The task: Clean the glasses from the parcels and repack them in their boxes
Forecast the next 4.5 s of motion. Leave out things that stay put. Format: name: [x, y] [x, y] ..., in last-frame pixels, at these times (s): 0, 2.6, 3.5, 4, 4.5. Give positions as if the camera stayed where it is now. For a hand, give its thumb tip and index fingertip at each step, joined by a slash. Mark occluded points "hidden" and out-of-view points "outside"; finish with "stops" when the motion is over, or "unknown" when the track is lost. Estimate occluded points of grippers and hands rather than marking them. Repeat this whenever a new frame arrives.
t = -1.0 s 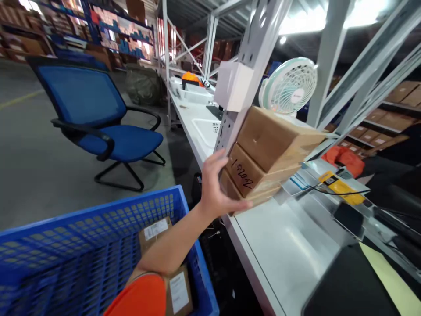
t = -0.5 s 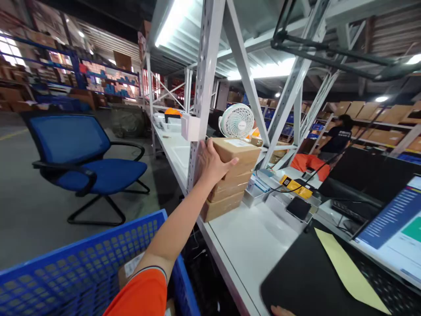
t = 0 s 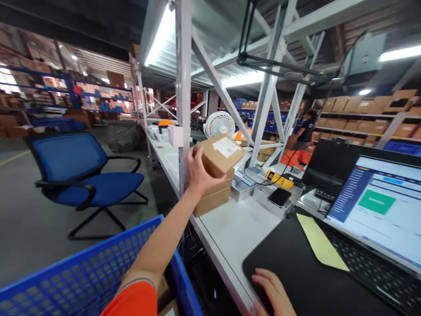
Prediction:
brown cardboard parcel with white label: [222, 154] [343, 257] outside [352, 232] [355, 191]
left hand: [223, 175]/[201, 146] [348, 278]/[306, 230] outside/[349, 256] [338, 213]/[332, 224] [353, 175]/[340, 184]

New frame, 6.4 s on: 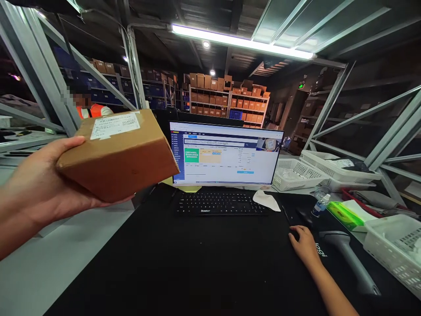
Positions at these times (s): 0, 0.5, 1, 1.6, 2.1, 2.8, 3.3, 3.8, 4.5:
brown cardboard parcel with white label: [119, 155] [120, 156] [176, 277] [167, 280] [166, 283] [180, 269] [181, 270] [172, 283] [170, 287]
thin black utility knife: [287, 218] [287, 218] [302, 221] [176, 246] [138, 255] [237, 243] [195, 227] [200, 227] [234, 257]
left hand: [98, 143]/[115, 138] [95, 148]/[113, 150] [141, 303]/[181, 225] [146, 309]/[159, 295] [148, 313]/[156, 297] [175, 307]/[168, 263] [172, 312]/[158, 278] unknown
right hand: [291, 232]/[290, 228] [290, 221]/[292, 220] [298, 221]/[303, 224] [199, 242]/[193, 234] [168, 245]/[172, 252] [259, 248]/[249, 246] [195, 250]/[195, 231] [201, 240]/[199, 228] [239, 254]/[227, 250]

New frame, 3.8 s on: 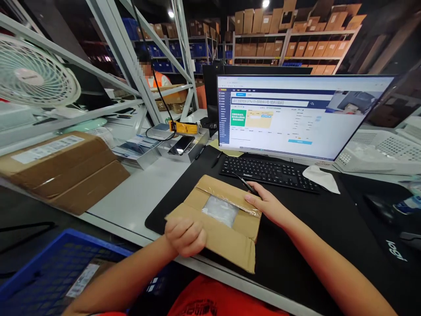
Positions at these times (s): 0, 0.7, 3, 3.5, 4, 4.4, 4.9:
brown cardboard parcel with white label: [220, 219] [220, 222] [199, 208] [191, 208] [194, 207] [184, 210] [197, 211]
thin black utility knife: [247, 185] [276, 216] [212, 235] [313, 217] [334, 209] [350, 203] [350, 203]
white plastic packing wrap: [220, 211] [222, 213] [196, 193] [189, 194] [192, 193] [181, 192] [196, 202]
right hand: [245, 196]/[242, 186] [286, 219]/[272, 211] [222, 251]/[216, 234] [319, 213]/[312, 224] [336, 182]/[341, 179] [195, 217]/[192, 205] [208, 236]/[212, 192]

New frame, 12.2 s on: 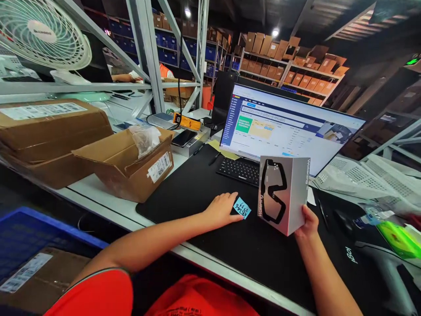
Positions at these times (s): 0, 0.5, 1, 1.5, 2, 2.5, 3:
silver glasses box with goggles picture: [283, 193] [275, 194] [268, 196] [262, 205] [252, 199] [241, 194] [244, 200]
small blue handwritten note: [241, 208] [170, 137] hidden hidden hidden hidden hidden
left hand: [239, 221]/[238, 197] [174, 149]/[177, 147] unknown

